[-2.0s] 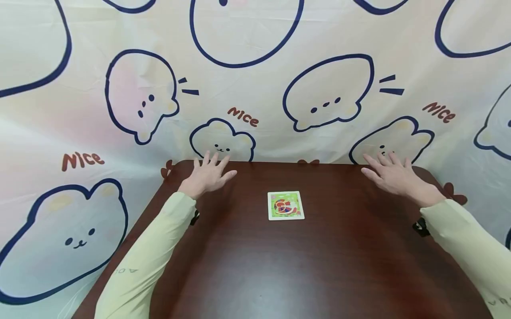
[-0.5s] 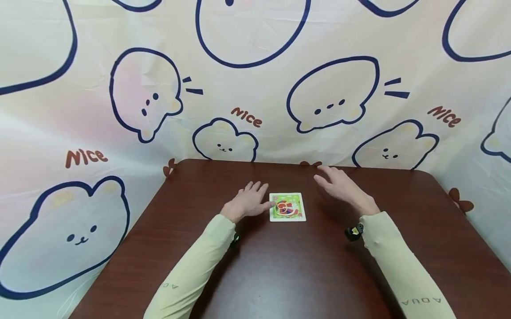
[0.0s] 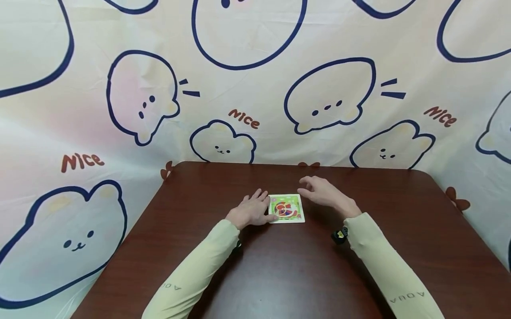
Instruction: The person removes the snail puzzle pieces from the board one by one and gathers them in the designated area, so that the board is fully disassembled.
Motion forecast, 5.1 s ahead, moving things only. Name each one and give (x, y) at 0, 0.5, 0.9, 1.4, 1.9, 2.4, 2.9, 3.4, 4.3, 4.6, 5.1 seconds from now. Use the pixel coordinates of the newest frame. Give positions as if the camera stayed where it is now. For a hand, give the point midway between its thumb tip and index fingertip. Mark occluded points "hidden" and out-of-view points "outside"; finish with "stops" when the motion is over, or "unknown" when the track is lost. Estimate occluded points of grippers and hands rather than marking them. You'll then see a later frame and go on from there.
right hand: (294, 187) (285, 198) (282, 200) (277, 201) (276, 202) stops

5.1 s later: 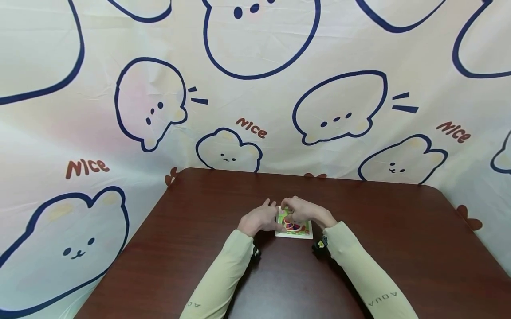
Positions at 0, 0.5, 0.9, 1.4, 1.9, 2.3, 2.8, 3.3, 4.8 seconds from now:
green corner puzzle piece: (283, 213) (283, 212) (283, 212) (283, 211) (285, 210) (286, 211) (298, 212) (313, 216) (337, 220)
right hand: (278, 214) (278, 213) (279, 212) (280, 209) (278, 209) (279, 210) (291, 208) (306, 212) (330, 216)

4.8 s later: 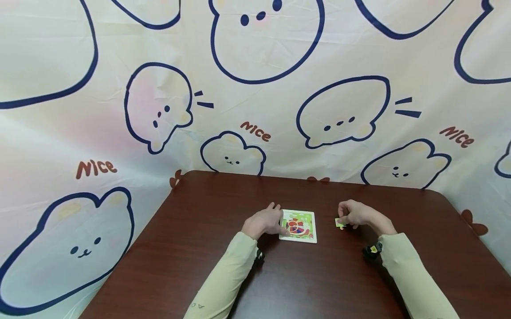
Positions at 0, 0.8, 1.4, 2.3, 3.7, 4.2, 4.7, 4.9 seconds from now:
green edge puzzle piece: (298, 215) (298, 215) (298, 215) (298, 215) (298, 215) (299, 214) (307, 211) (315, 213)
right hand: (334, 219) (309, 214) (293, 218) (291, 220) (292, 217) (293, 216) (303, 214) (311, 215)

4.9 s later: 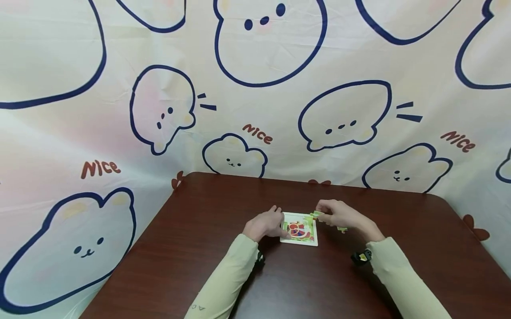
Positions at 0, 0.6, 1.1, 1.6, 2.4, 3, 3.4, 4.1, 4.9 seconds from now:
green edge puzzle piece: (316, 215) (333, 220) (348, 223) (351, 224) (351, 225) stops
right hand: (313, 217) (329, 221) (343, 224) (346, 225) (344, 225) (340, 225) (337, 221) (309, 219) (303, 222)

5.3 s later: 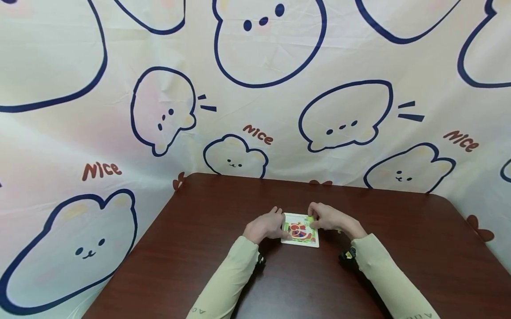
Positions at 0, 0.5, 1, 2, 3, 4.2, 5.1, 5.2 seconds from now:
green corner puzzle piece: (310, 220) (310, 218) (313, 216) (345, 225) (360, 231) (358, 230) (353, 231) (351, 231)
right hand: (304, 221) (305, 220) (308, 216) (341, 222) (356, 228) (351, 228) (343, 228) (340, 228)

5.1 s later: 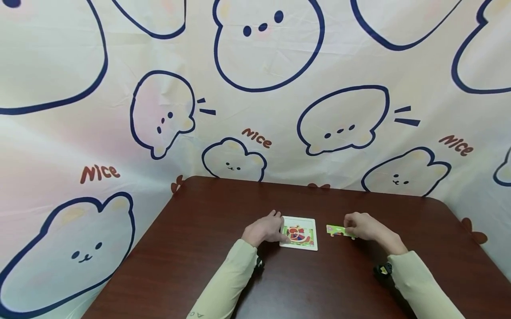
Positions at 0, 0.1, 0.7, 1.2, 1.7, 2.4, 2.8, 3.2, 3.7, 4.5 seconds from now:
right hand: (341, 231) (338, 231) (301, 223) (286, 231) (285, 232) (286, 230) (286, 229) (286, 229) (289, 231) (285, 233)

